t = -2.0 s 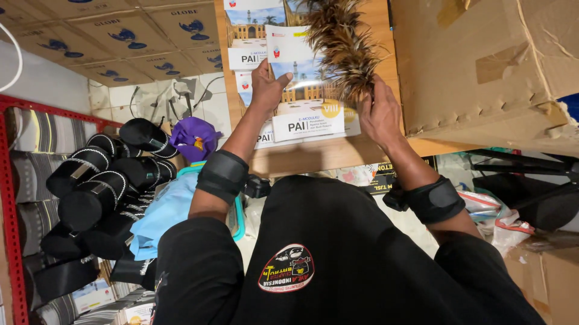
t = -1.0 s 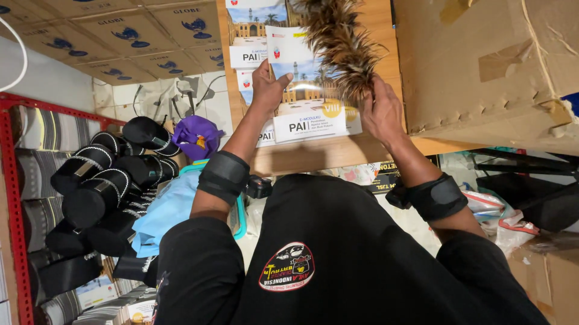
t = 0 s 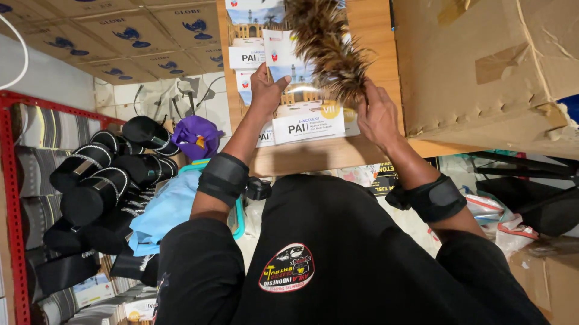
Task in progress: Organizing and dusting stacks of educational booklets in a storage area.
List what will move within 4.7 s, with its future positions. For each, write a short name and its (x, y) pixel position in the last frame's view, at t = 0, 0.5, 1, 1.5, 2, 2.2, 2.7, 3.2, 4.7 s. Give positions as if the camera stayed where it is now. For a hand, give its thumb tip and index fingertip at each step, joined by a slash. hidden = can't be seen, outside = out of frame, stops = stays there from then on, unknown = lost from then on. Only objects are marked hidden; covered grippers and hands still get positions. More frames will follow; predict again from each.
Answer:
brown feather duster: (329, 49) (316, 51) (331, 50) (314, 52) (328, 52) (347, 43) (383, 40) (381, 48) (386, 53)
white PAI booklet: (305, 88) (308, 86) (308, 84) (305, 87) (302, 86) (300, 87) (294, 86) (296, 91) (318, 95)
left hand: (290, 78)/(286, 61) (293, 74)/(289, 58) (292, 74)/(289, 57) (287, 77)/(284, 61) (288, 76)/(282, 61) (285, 80)/(280, 64) (280, 81)/(274, 65) (281, 85)/(275, 73) (306, 85)/(300, 72)
right hand: (364, 98)/(366, 78) (361, 99)/(362, 81) (367, 95)/(369, 76) (360, 103)/(359, 82) (359, 98)/(362, 80) (370, 89)/(378, 74) (391, 88)/(399, 71) (386, 96)/(393, 82) (345, 89)/(341, 88)

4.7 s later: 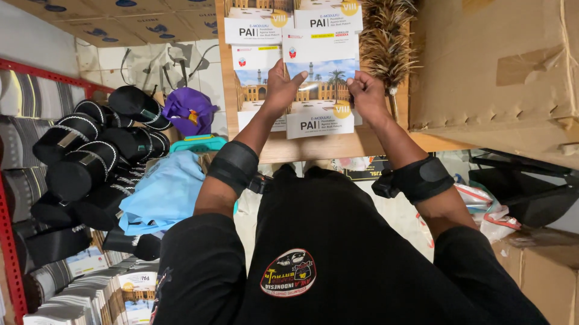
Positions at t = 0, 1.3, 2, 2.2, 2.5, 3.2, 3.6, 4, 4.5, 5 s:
white PAI booklet: (319, 84) (333, 21) (329, 19) (329, 18) (328, 11) (328, 2) outside outside outside outside
left hand: (306, 73)/(301, 58) (311, 8)/(300, 14) (310, 7)/(299, 16) (309, 5)/(299, 13) outside/(300, 7) outside/(298, 1) outside outside outside outside
right hand: (348, 79)/(345, 78) (362, 16)/(363, 7) (355, 14)/outside (354, 10)/outside (355, 5)/outside outside outside outside outside outside

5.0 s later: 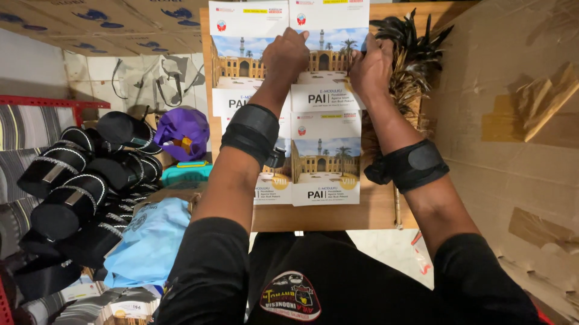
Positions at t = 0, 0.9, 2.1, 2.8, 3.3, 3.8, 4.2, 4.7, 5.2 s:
left hand: (306, 34)/(293, 43) (303, 31)/(290, 39) (253, 145)/(251, 144) (230, 194)/(226, 191) (171, 227)/(170, 223) (165, 291)/(164, 289) outside outside outside
right hand: (359, 51)/(362, 35) (357, 46)/(368, 28) (340, 161)/(354, 137) (317, 199)/(328, 173) (292, 201)/(297, 174) (269, 208)/(264, 183) (250, 228)/(236, 207) (217, 275)/(195, 262) outside

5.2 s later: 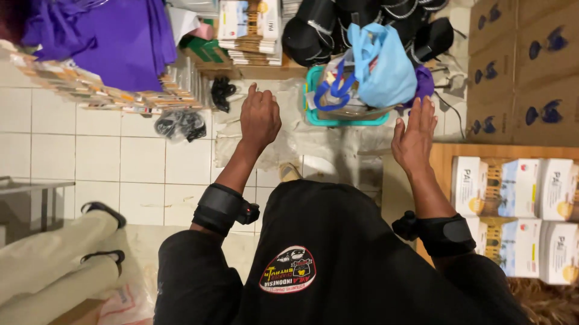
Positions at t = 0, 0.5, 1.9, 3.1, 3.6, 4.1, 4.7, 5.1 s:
left hand: (274, 103)/(272, 102) (238, 79)/(232, 82) (170, 27)/(168, 30) outside outside outside outside outside
right hand: (400, 120)/(419, 98) (350, 87)/(362, 60) (280, 17)/outside outside outside outside outside outside

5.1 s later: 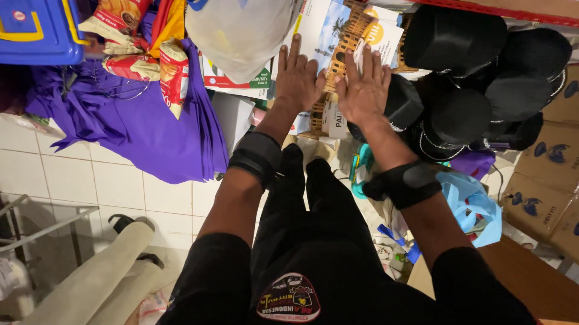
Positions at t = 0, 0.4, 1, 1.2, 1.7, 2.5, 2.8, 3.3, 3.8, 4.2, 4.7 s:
white PAI booklet: (343, 47) (342, 47) (342, 46) (342, 46) (340, 50) (340, 54) (339, 53) (335, 56) stops
left hand: (323, 71)/(310, 65) (323, 69)/(313, 65) (323, 65)/(311, 60) (326, 65)/(311, 57) (322, 82)/(308, 73) (315, 83)/(306, 75) (313, 82)/(304, 71) (314, 73)/(303, 64) (303, 66)/(299, 56) (301, 60)/(299, 64) (303, 53)/(297, 60)
right hand: (339, 78)/(349, 51) (344, 58)/(365, 14) (343, 58)/(369, 15) (344, 60)/(372, 19) (344, 69)/(378, 34) (345, 75)/(380, 48) (347, 73)/(382, 52) (341, 81)/(378, 58) (340, 91)/(371, 69) (341, 94)/(365, 77) (347, 89)/(369, 73)

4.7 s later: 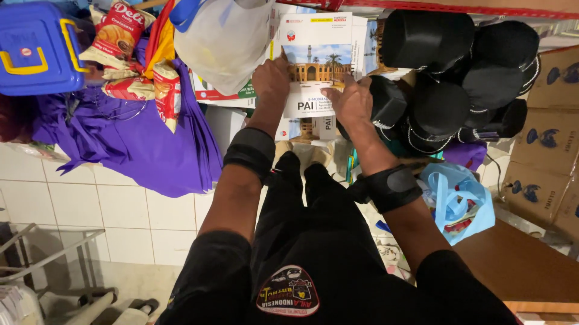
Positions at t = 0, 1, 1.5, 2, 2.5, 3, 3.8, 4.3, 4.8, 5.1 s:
white PAI booklet: (315, 65) (315, 64) (317, 62) (317, 61) (318, 66) (326, 71) (370, 107) (392, 117) (413, 131) (430, 150)
left hand: (284, 63)/(279, 70) (281, 62)/(276, 66) (299, 61)/(286, 59) (300, 48)/(287, 53) (298, 54)/(289, 51) (306, 55)/(294, 62) (350, 93)/(332, 103) (373, 101)/(360, 94) (404, 106)/(391, 96) (428, 126)/(422, 116)
right hand: (324, 91)/(344, 76) (322, 92)/(344, 75) (330, 67)/(356, 58) (344, 51)/(349, 57) (352, 55)/(350, 58) (363, 62)/(361, 65) (417, 99)/(407, 100) (444, 120)/(429, 117) (461, 147)/(447, 143) (466, 173)/(454, 167)

